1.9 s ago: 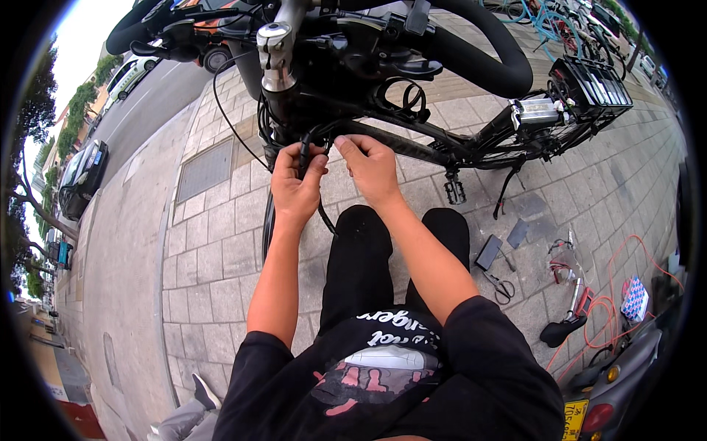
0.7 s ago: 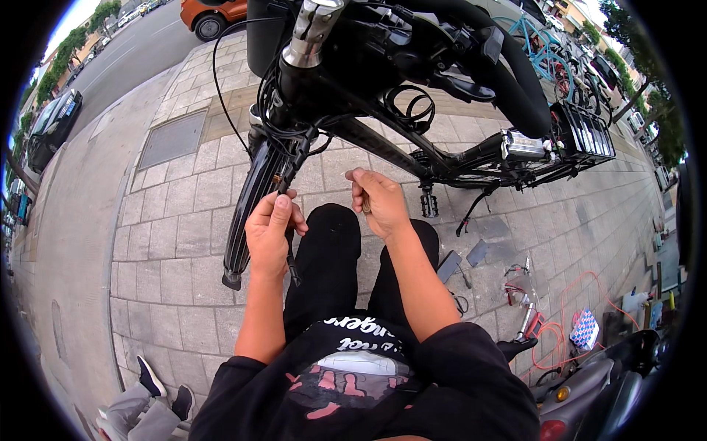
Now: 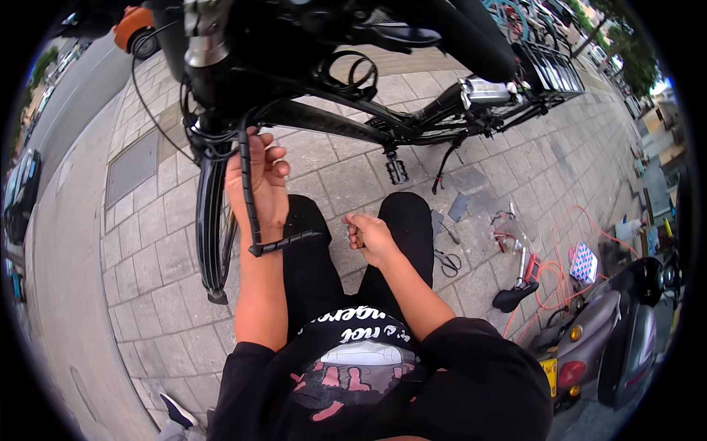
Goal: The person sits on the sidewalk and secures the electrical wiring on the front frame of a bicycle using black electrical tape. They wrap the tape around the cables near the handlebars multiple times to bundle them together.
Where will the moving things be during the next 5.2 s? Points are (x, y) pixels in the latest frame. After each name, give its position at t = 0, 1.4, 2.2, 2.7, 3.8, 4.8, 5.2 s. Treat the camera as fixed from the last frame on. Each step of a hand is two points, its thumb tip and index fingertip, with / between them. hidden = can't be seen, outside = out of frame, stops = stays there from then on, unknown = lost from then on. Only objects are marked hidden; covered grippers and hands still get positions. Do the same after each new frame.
roll of black electrical tape: (359, 237) (422, 183) hidden hidden hidden hidden hidden
black spiral cable wrap: (253, 220) hidden hidden hidden (272, 179) (330, 220) (317, 201)
left hand: (248, 143)/(254, 130) (325, 152)/(329, 151) (316, 159)/(320, 158) (314, 167)/(318, 162) (253, 174)/(250, 163) (283, 127)/(294, 126) (274, 141)/(303, 154)
right hand: (349, 215)/(344, 222) (434, 175)/(422, 165) (418, 284)/(422, 290) (425, 275)/(427, 279) (267, 134)/(271, 133) (310, 192)/(307, 181) (294, 119)/(298, 130)

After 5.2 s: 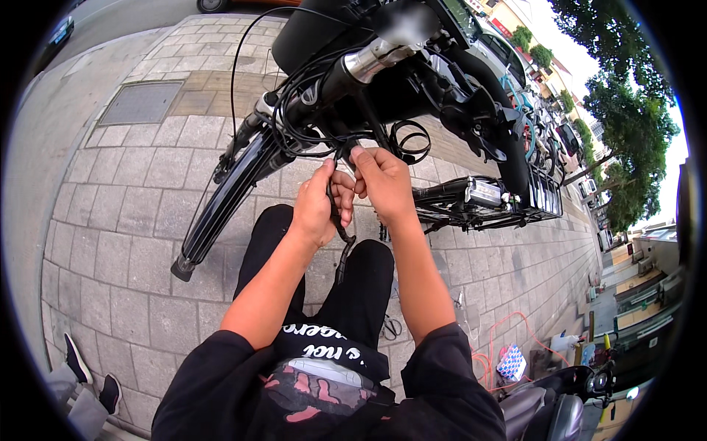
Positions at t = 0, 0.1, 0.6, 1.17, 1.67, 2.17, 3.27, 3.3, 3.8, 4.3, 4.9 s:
black spiral cable wrap: (338, 225) (336, 228) (325, 209) (328, 205) (325, 201) (318, 192) (318, 218) (318, 216) (308, 215) (322, 204) (325, 208)
left hand: (328, 160)/(345, 182) (321, 155)/(333, 178) (305, 141)/(328, 141) (310, 149)/(329, 144) (303, 126)/(319, 146) (296, 148)/(313, 140) (325, 155)/(337, 162) (324, 155)/(336, 162) (302, 138)/(318, 151) (296, 138)/(320, 128) (292, 125)/(309, 146)
right hand: (354, 151)/(349, 161) (349, 147)/(344, 154) (347, 150)/(347, 131) (339, 140)/(336, 130) (338, 132)/(332, 136) (340, 143)/(336, 142) (343, 205)/(332, 191) (342, 202)/(332, 188) (338, 152)/(330, 132) (335, 148)/(330, 125) (326, 143)/(324, 141)

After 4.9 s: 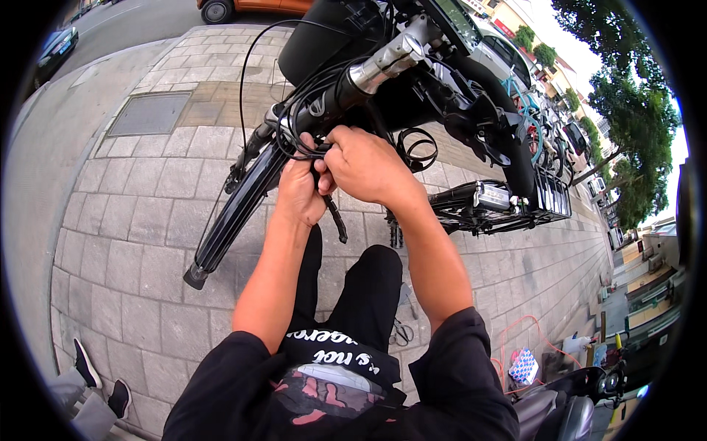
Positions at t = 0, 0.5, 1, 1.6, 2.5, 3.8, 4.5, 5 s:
black spiral cable wrap: (336, 216) (320, 171) (292, 218) (315, 212) (318, 152) (320, 153) (297, 224) (314, 152)
left hand: (301, 136)/(319, 156) (285, 183)/(293, 178) (329, 216)/(332, 207) (284, 201)/(298, 218) (307, 143)/(308, 133) (327, 159)/(316, 146) (305, 160)/(300, 148) (301, 163)/(307, 138)
right hand: (335, 153)/(333, 151) (349, 172)/(336, 169) (353, 184)/(340, 175) (334, 176)/(322, 182) (310, 155)/(306, 145) (308, 167)/(302, 152) (310, 170)/(299, 170) (314, 152)/(313, 138)

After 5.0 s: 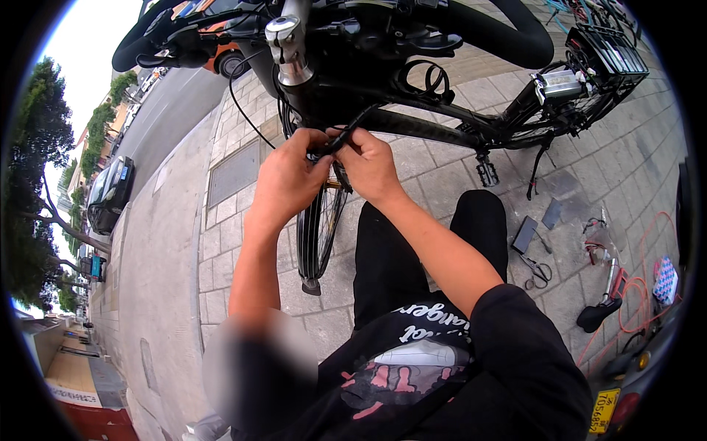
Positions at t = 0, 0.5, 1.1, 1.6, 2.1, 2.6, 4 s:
black spiral cable wrap: (335, 143) (331, 146) (343, 203) (330, 145) (351, 138) (332, 145) (333, 187)
left hand: (325, 160)/(318, 137) (317, 135)/(291, 124) (326, 207)/(338, 209) (320, 167)/(317, 145) (325, 156)/(332, 140) (319, 152)/(320, 134) (317, 165)/(319, 142)
right hand: (337, 143)/(331, 131) (345, 139)/(331, 125) (333, 161)/(330, 171) (329, 159)/(336, 148) (340, 147)/(332, 129) (349, 135)/(331, 124) (335, 160)/(336, 164)

